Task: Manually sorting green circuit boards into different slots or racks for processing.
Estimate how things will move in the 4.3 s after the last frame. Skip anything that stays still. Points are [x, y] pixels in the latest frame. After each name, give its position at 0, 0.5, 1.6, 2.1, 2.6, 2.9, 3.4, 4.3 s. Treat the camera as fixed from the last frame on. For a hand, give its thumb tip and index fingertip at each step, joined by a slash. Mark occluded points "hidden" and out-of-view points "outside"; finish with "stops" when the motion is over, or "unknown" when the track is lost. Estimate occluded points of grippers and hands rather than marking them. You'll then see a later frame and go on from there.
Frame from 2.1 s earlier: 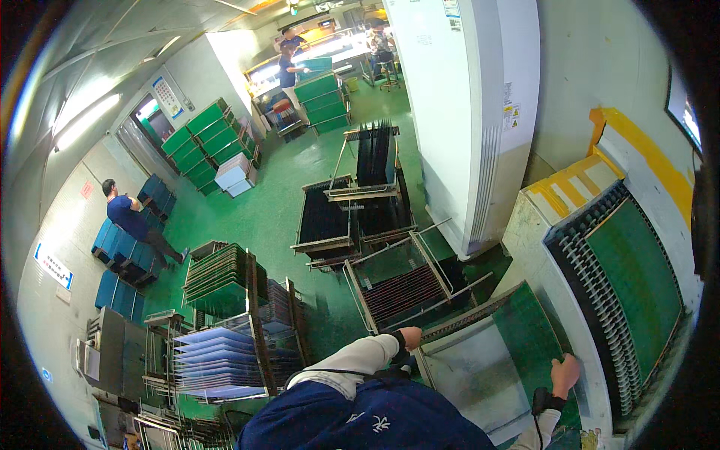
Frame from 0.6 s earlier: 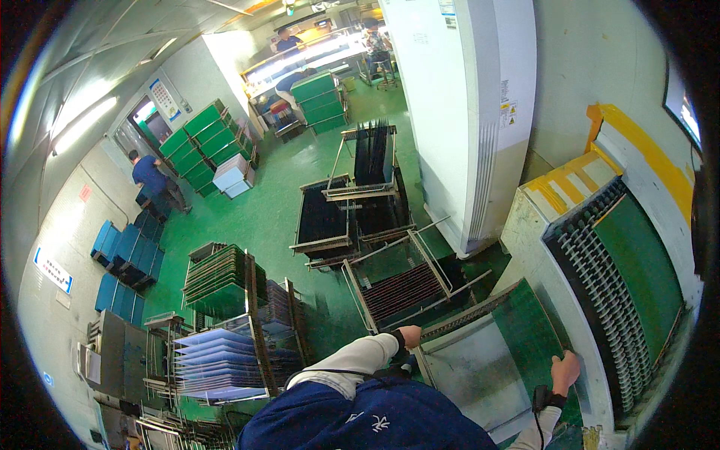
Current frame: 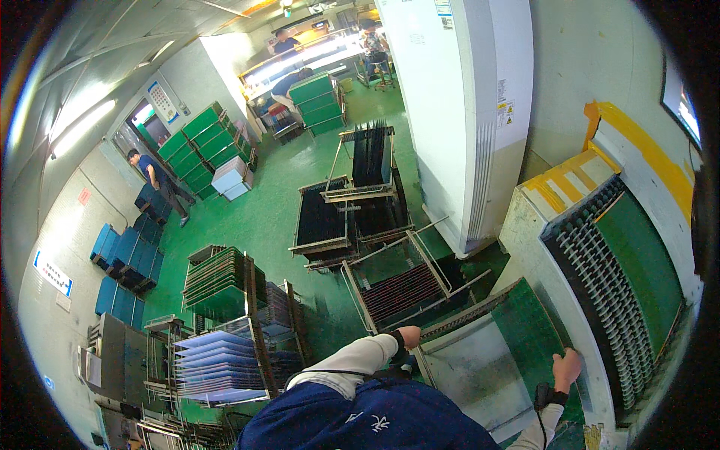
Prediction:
green circuit board: [534, 344] [532, 343] [584, 334] [629, 309] [598, 330] [604, 320] [613, 315] [615, 311]
left hand: [413, 344]/[410, 347] [413, 345]/[409, 346] [419, 341]/[414, 342] [410, 342]/[406, 343] [407, 340]/[404, 340] [407, 340]/[404, 339] [407, 337]/[404, 337] [431, 335]/[426, 321]
right hand: [558, 357]/[568, 353] [556, 357]/[566, 353] [614, 377]/[623, 373] [605, 397]/[613, 385] [566, 383]/[569, 380] [571, 373]/[572, 371] [582, 360]/[578, 361] [570, 380]/[558, 378]

